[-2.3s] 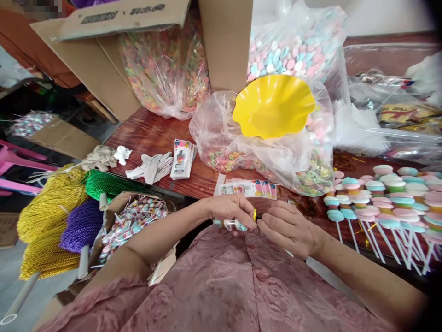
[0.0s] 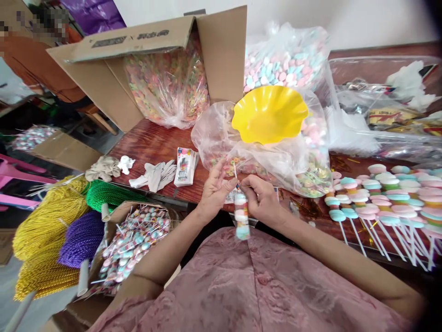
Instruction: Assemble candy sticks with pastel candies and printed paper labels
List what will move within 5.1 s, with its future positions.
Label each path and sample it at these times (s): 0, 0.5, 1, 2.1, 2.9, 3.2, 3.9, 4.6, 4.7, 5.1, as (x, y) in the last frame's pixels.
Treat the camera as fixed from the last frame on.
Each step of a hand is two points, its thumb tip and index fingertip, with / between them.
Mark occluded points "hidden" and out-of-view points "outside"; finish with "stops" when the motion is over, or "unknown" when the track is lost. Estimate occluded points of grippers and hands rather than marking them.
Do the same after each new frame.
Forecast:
wrapped pastel candy stick: (241, 212) (167, 233) hidden hidden hidden hidden hidden hidden hidden hidden
pastel candy stick: hidden hidden hidden (337, 197) (298, 196) (288, 196) (293, 199) (289, 205) (293, 204) (264, 177)
left hand: (238, 182)/(232, 162) (168, 236)/(172, 236) (249, 198)/(250, 195) (245, 194)/(246, 197) (246, 193)/(246, 199) (247, 193)/(243, 197) (245, 197)/(246, 199) (246, 199)/(249, 199) (249, 201)/(250, 201) (259, 199)/(252, 203)
right hand: (244, 187)/(242, 193) (216, 218)/(215, 221) (316, 209)/(306, 208) (357, 225)/(359, 225) (323, 218)/(321, 215) (318, 216)/(315, 214) (322, 222)/(319, 219) (319, 227)/(316, 223) (323, 226)/(321, 222) (282, 200)/(281, 205)

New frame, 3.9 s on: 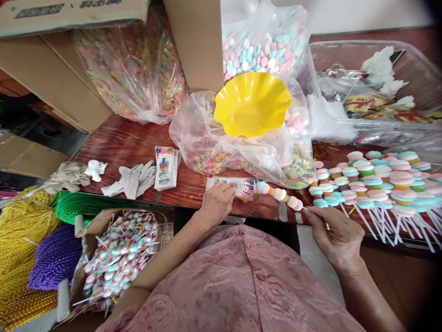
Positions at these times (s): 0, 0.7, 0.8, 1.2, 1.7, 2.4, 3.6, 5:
pastel candy stick: (279, 194) (275, 200) (279, 199) (249, 174) (230, 176) (240, 171) (280, 197) (290, 205)
left hand: (232, 196)/(233, 197) (233, 197)/(236, 197) (236, 200)/(237, 199) (246, 197)/(240, 200) (242, 204)/(244, 205) (241, 197)/(242, 195) (243, 198)/(237, 201) (242, 197)/(237, 202)
right hand: (306, 214)/(304, 212) (304, 219)/(301, 216) (307, 218)/(306, 215) (268, 197)/(267, 201) (252, 190)/(253, 195) (257, 193)/(259, 198) (323, 212)/(316, 212) (322, 216)/(316, 224)

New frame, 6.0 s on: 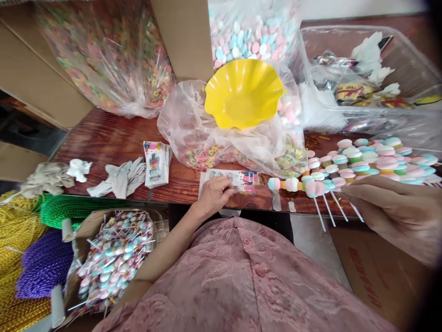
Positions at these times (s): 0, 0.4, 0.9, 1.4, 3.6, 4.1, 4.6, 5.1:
pastel candy stick: (296, 185) (274, 192) (272, 193) (263, 200) (246, 188) (245, 188) (247, 186) (252, 185)
printed clear candy wrapper: (236, 185) (235, 186) (237, 188) (241, 194) (244, 189) (243, 189) (247, 186) (252, 183)
left hand: (236, 190)/(230, 194) (235, 189)/(232, 193) (236, 192)/(234, 195) (237, 195)/(237, 198) (257, 199)/(259, 196) (264, 177)/(261, 183) (258, 171)/(249, 178) (253, 171)/(253, 180)
right hand: (351, 195)/(340, 196) (317, 205)/(310, 205) (314, 202)/(309, 208) (297, 205)/(297, 214) (261, 187)/(256, 191) (274, 172)/(274, 178) (261, 175)/(259, 180) (255, 175)/(250, 175)

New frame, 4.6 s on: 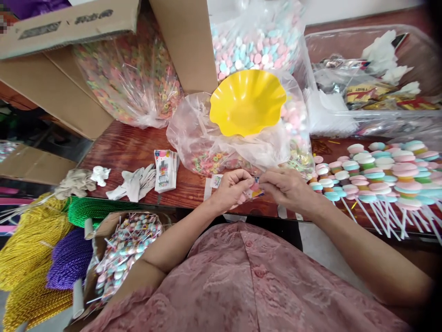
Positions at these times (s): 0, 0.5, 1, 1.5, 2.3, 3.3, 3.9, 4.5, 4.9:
pastel candy stick: (249, 193) (253, 192) (241, 209) (225, 226) hidden (243, 204) (243, 197) (244, 198) (228, 229)
printed clear candy wrapper: (249, 193) (254, 190) (241, 209) (225, 226) hidden (243, 204) (243, 197) (244, 198) (228, 229)
gold twist tie: hidden hidden hidden hidden hidden (250, 195) (247, 194) (242, 196) (248, 220)
left hand: (259, 178)/(251, 185) (254, 179)/(255, 187) (255, 188)/(247, 198) (248, 219)/(237, 225) (242, 219)/(238, 227) (251, 200)/(248, 206) (245, 197)/(242, 208) (249, 203)/(241, 214) (247, 232)/(245, 231)
right hand: (263, 182)/(261, 187) (257, 182)/(252, 182) (260, 181)/(253, 180) (251, 210)/(252, 216) (245, 216)/(248, 221) (260, 198)/(250, 195) (255, 203)/(246, 192) (246, 206)/(250, 210) (255, 230)/(253, 232)

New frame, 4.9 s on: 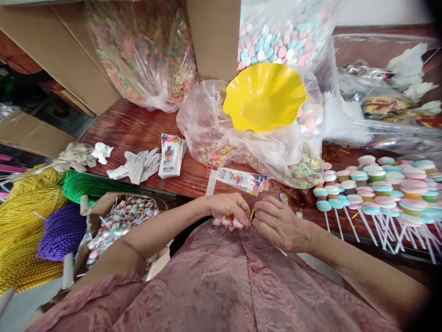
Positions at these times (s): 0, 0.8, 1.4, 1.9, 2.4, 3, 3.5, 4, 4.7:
pastel candy stick: (231, 221) (232, 229) (248, 223) (267, 216) (240, 202) (196, 220) hidden hidden hidden
printed clear candy wrapper: (231, 221) (232, 229) (248, 223) (267, 216) (240, 202) (194, 220) hidden hidden hidden
gold twist tie: (253, 215) hidden hidden hidden (252, 175) (200, 222) hidden hidden hidden
left hand: (251, 227)/(248, 226) (247, 251)/(246, 242) (255, 203)/(248, 209) (276, 193)/(277, 186) (253, 193)/(256, 181) (186, 226)/(192, 220) (206, 196)/(208, 196) (239, 184)/(244, 182) (240, 177)/(240, 182)
right hand: (260, 226)/(256, 228) (255, 240)/(253, 239) (256, 194)/(255, 198) (264, 183)/(259, 186) (257, 182)/(252, 186) (222, 221)/(218, 218) (254, 208)/(249, 212) (415, 216)/(406, 209) (402, 220)/(398, 230)

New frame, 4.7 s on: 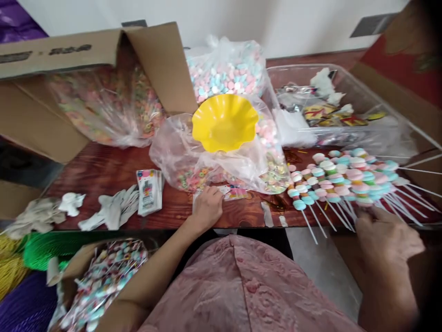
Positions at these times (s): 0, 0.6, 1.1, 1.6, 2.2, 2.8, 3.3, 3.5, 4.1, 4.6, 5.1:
pastel candy stick: hidden (284, 189) (246, 199) (245, 196) (235, 203) (244, 200) (245, 200) (242, 199) (242, 200) (239, 203) (238, 201)
printed clear candy wrapper: (225, 193) (223, 194) (219, 194) (220, 196) (220, 200) (228, 198) stops
left hand: (221, 197)/(222, 200) (221, 196)/(220, 200) (224, 197)/(222, 199) (225, 203)/(226, 204) (230, 211)/(231, 196) (240, 208)/(241, 200) (231, 205)/(231, 198) (232, 203)/(231, 202) (238, 208)/(235, 203) (236, 205)/(233, 200) (236, 216)/(240, 202)
right hand: (357, 202)/(359, 211) (304, 212)/(304, 203) (274, 210)/(266, 207) (270, 204)/(264, 203) (263, 206)/(255, 208) (267, 204)/(264, 206) (267, 205)/(264, 205) (269, 207)/(260, 205) (272, 204)/(264, 204) (261, 203)/(261, 208) (264, 199)/(257, 201)

